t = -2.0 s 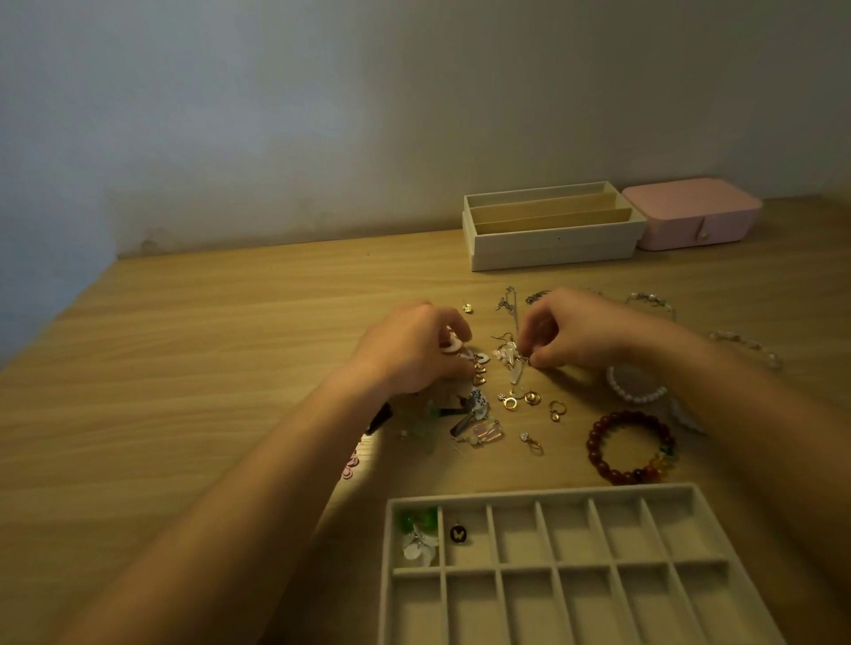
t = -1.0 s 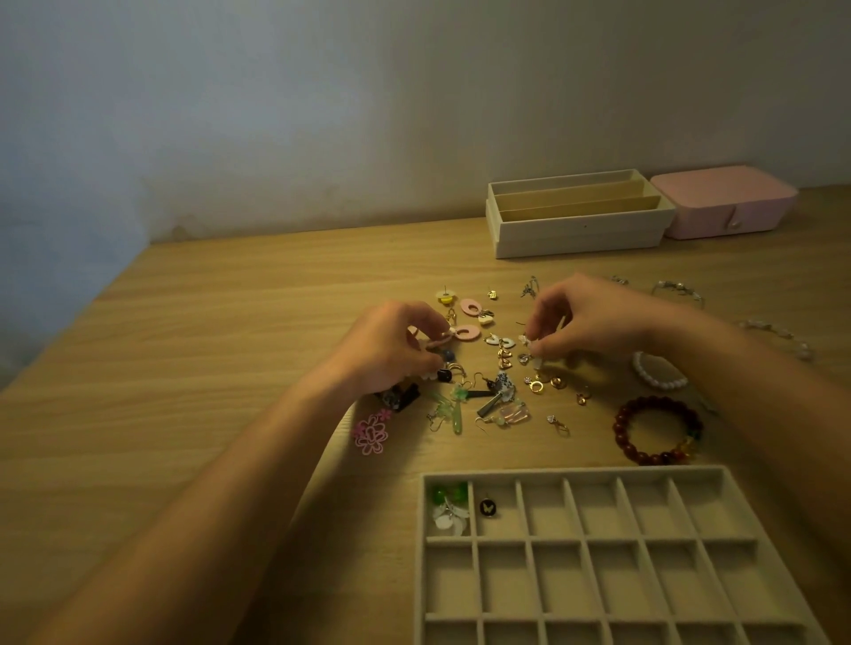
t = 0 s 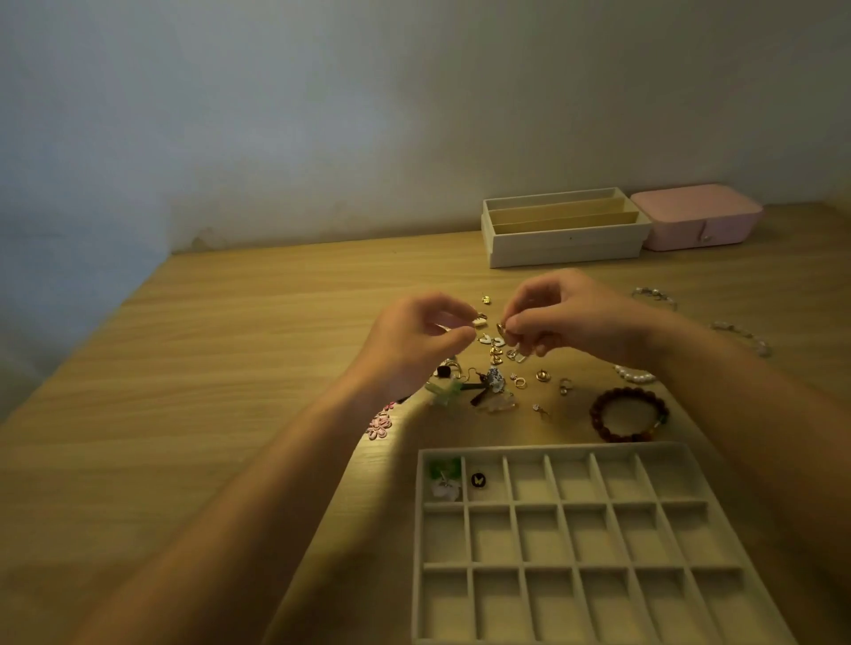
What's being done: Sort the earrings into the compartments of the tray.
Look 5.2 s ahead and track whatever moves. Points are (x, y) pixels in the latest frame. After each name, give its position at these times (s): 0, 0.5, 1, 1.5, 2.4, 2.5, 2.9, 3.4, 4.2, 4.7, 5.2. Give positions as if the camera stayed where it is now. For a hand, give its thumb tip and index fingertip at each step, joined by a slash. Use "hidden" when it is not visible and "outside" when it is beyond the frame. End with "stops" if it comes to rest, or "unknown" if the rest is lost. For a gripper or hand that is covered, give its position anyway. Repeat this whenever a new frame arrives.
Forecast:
round black butterfly earring: (503, 328) (487, 341) (486, 380) (502, 444) (498, 477) stops
fan earring with black tassel: (492, 382) (492, 382) (492, 382) (492, 382) (492, 382) (492, 382) (492, 382) (492, 382) (492, 382) (489, 391) (485, 341)
left hand: (473, 332)/(475, 316) (488, 351)/(494, 353) (485, 388)/(491, 387) (483, 428)/(484, 428) (464, 461)/(490, 467) (471, 460)/(488, 463) (474, 458)/(487, 461) (471, 458)/(489, 466) (422, 359)/(444, 353) (426, 354)/(439, 348) (451, 344)/(459, 326)
right hand: (507, 327)/(503, 327) (497, 338)/(480, 327) (484, 373)/(477, 375) (488, 434)/(488, 439) (488, 457)/(483, 460) (485, 458)/(481, 460) (488, 453)/(479, 460) (489, 453)/(481, 461) (472, 372)/(467, 357) (481, 385)/(488, 387) (479, 322)/(475, 329)

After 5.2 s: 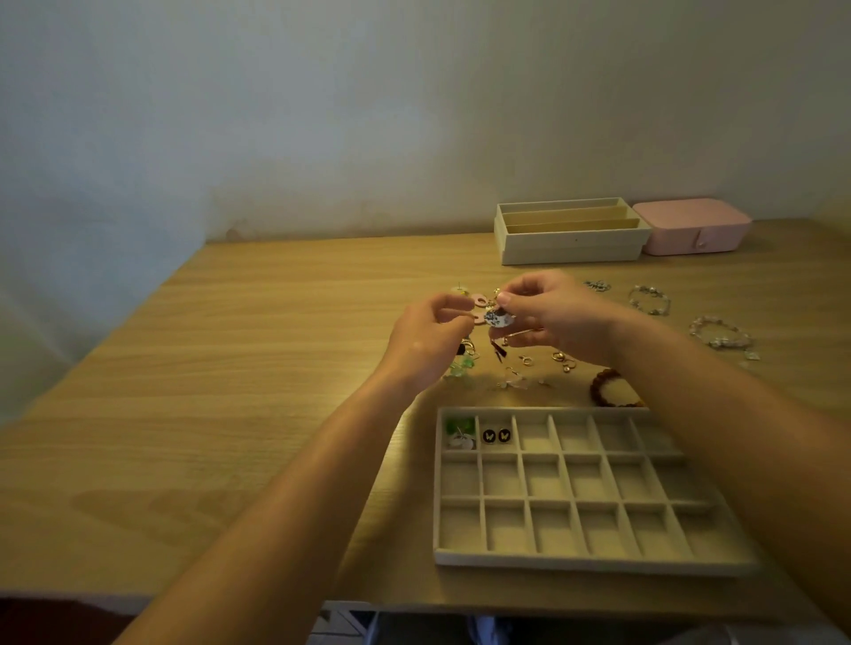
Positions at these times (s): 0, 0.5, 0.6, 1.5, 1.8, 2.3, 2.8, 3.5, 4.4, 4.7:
fan earring with black tassel: (497, 319) (522, 316) (529, 319) (568, 383) (565, 419) (559, 433) (544, 443) stops
left hand: (468, 319)/(475, 305) (518, 311)/(513, 308) (522, 315)/(521, 313) (528, 411)/(531, 402) (530, 436)/(540, 428) (545, 439)/(550, 431) (498, 429)/(524, 426) (504, 424)/(529, 429) stops
right hand: (494, 301)/(490, 307) (517, 302)/(515, 283) (520, 304)/(516, 282) (557, 370)/(546, 348) (551, 407)/(542, 386) (535, 420)/(527, 397) (537, 426)/(523, 409) (533, 431)/(520, 407) (519, 418)/(516, 416) (525, 408)/(516, 407)

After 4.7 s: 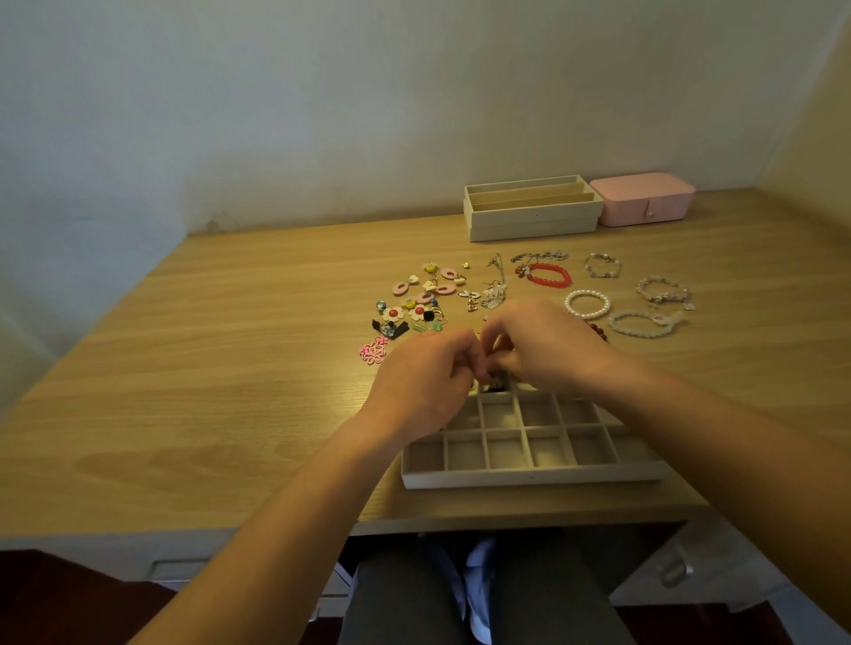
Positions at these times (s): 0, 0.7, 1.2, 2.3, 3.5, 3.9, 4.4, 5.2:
fan earring with black tassel: (391, 330) (391, 330) (391, 330) (395, 330) (470, 303) (482, 339) (486, 346) (475, 360)
left hand: (460, 369)/(483, 374) (468, 373)/(489, 381) (462, 368)/(486, 377) (391, 315)/(393, 312) (449, 285)/(450, 283) (466, 313)/(478, 312) (487, 338)/(479, 334) (470, 353)/(469, 342)
right hand: (483, 358)/(476, 358) (486, 368)/(490, 358) (508, 336)/(491, 335) (428, 285)/(417, 293) (479, 323)/(472, 321) (483, 333)/(498, 357) (490, 340)/(479, 346) (484, 380)/(475, 378)

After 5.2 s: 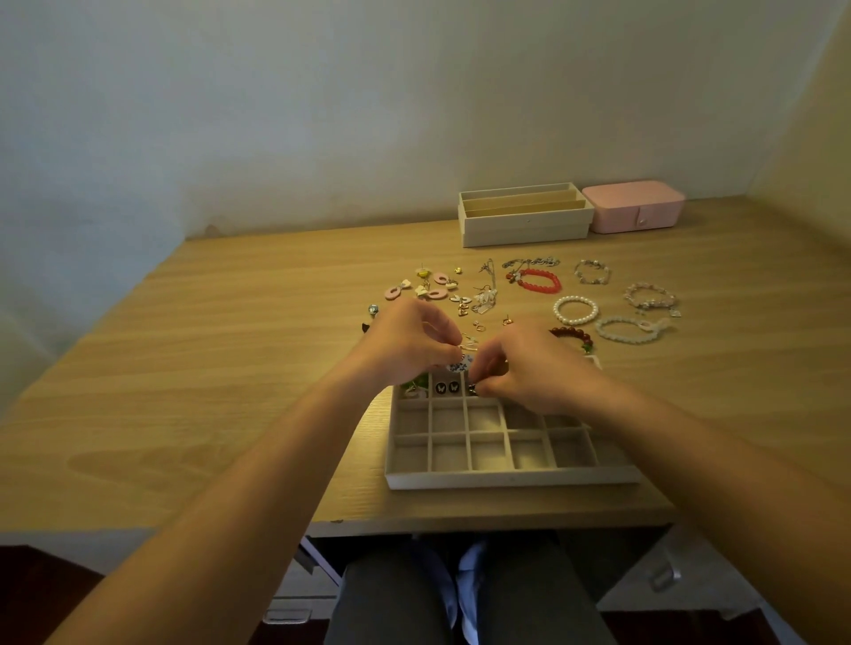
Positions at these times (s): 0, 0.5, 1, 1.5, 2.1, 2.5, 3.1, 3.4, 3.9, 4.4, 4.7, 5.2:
fan earring with black tassel: (461, 364) (477, 377) (478, 383) stops
black square earring: (366, 327) (366, 327) (366, 327) (366, 327) (366, 327) (366, 327) (366, 327) (366, 327) (366, 327) (366, 327) (383, 317) (417, 297)
left hand: (458, 357)/(457, 347) (479, 365)/(477, 352) (475, 368)/(466, 351) (465, 363)/(467, 349) (480, 368)/(479, 353) (452, 365)/(471, 362) (452, 382)/(484, 382) (451, 379)/(482, 380) (444, 360)/(463, 363) (353, 326)/(364, 306) (373, 330)/(374, 325) (419, 301)/(417, 295)
right hand: (470, 384)/(462, 382) (477, 362)/(477, 372) (481, 377)/(485, 381) (494, 376)/(496, 381) (491, 375)/(478, 376) (491, 373)/(470, 377) (506, 370)/(481, 374) (497, 378)/(473, 377) (491, 347)/(475, 358) (441, 306)/(426, 313) (416, 301)/(404, 307) (421, 307)/(421, 296)

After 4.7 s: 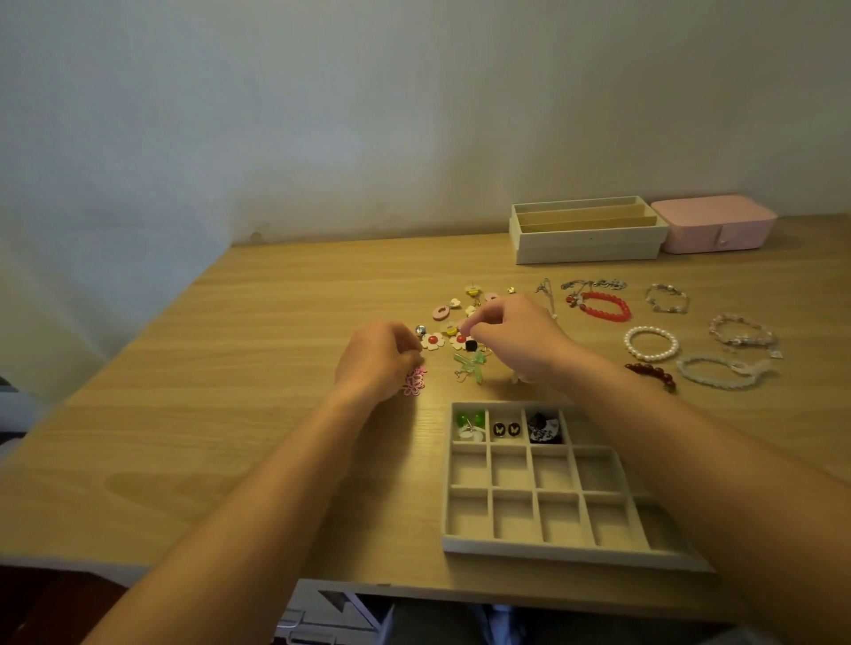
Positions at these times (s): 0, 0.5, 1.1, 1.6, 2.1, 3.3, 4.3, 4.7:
black square earring: (439, 348) (480, 329) (553, 340) (584, 418) (579, 432) stops
black square earring: (471, 346) (471, 346) (471, 346) (471, 346) (471, 346) (476, 347) (546, 337) (575, 361)
left hand: (420, 354)/(422, 349) (481, 332)/(479, 325) (552, 341)/(554, 342) (526, 380)/(550, 386) (537, 398)/(561, 405) (463, 340)/(481, 336) (548, 342)/(540, 333) (577, 368)/(568, 352)
right hand: (471, 326)/(457, 333) (482, 338)/(482, 325) (543, 340)/(538, 330) (580, 406)/(569, 406) (573, 421)/(572, 415) (542, 350)/(538, 346) (551, 333)/(543, 328) (572, 351)/(567, 356)

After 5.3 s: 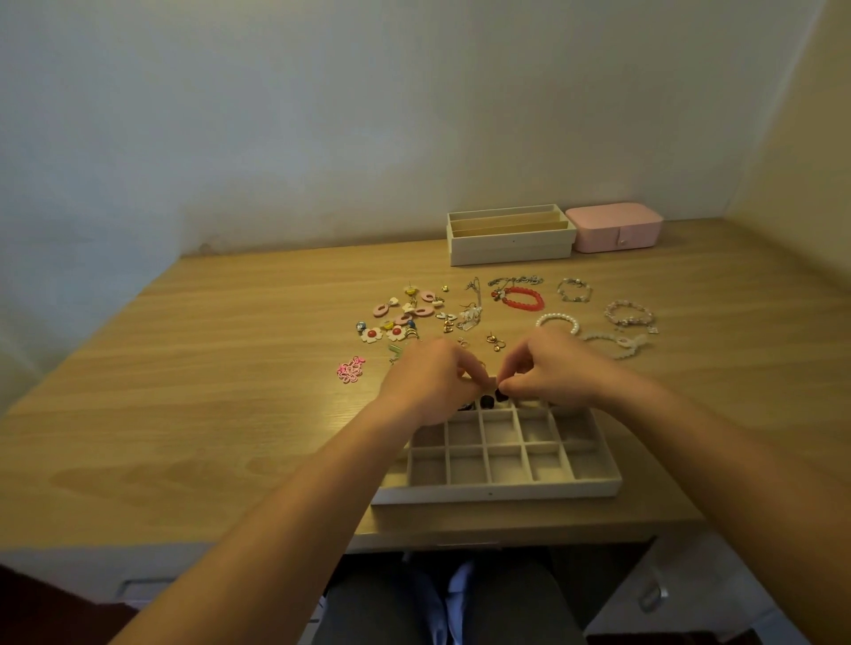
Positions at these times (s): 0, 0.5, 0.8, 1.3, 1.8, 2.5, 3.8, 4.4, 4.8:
small blue earring: (411, 319) (411, 319) (411, 319) (411, 319) (411, 319) (411, 319) (413, 322) (439, 304) (458, 305)
left hand: (485, 382)/(493, 379) (487, 390)/(491, 386) (489, 393)/(492, 384) (484, 388)/(495, 385) (464, 374)/(491, 381) (464, 373)/(494, 382) (411, 325)/(410, 322) (441, 315)/(438, 306) (460, 312)/(455, 306)
right hand: (496, 384)/(494, 391) (495, 387)/(489, 390) (495, 390)/(490, 394) (499, 388)/(497, 392) (505, 376)/(486, 386) (497, 393)/(486, 395) (443, 303)/(436, 308) (442, 300)/(433, 300) (456, 304)/(451, 299)

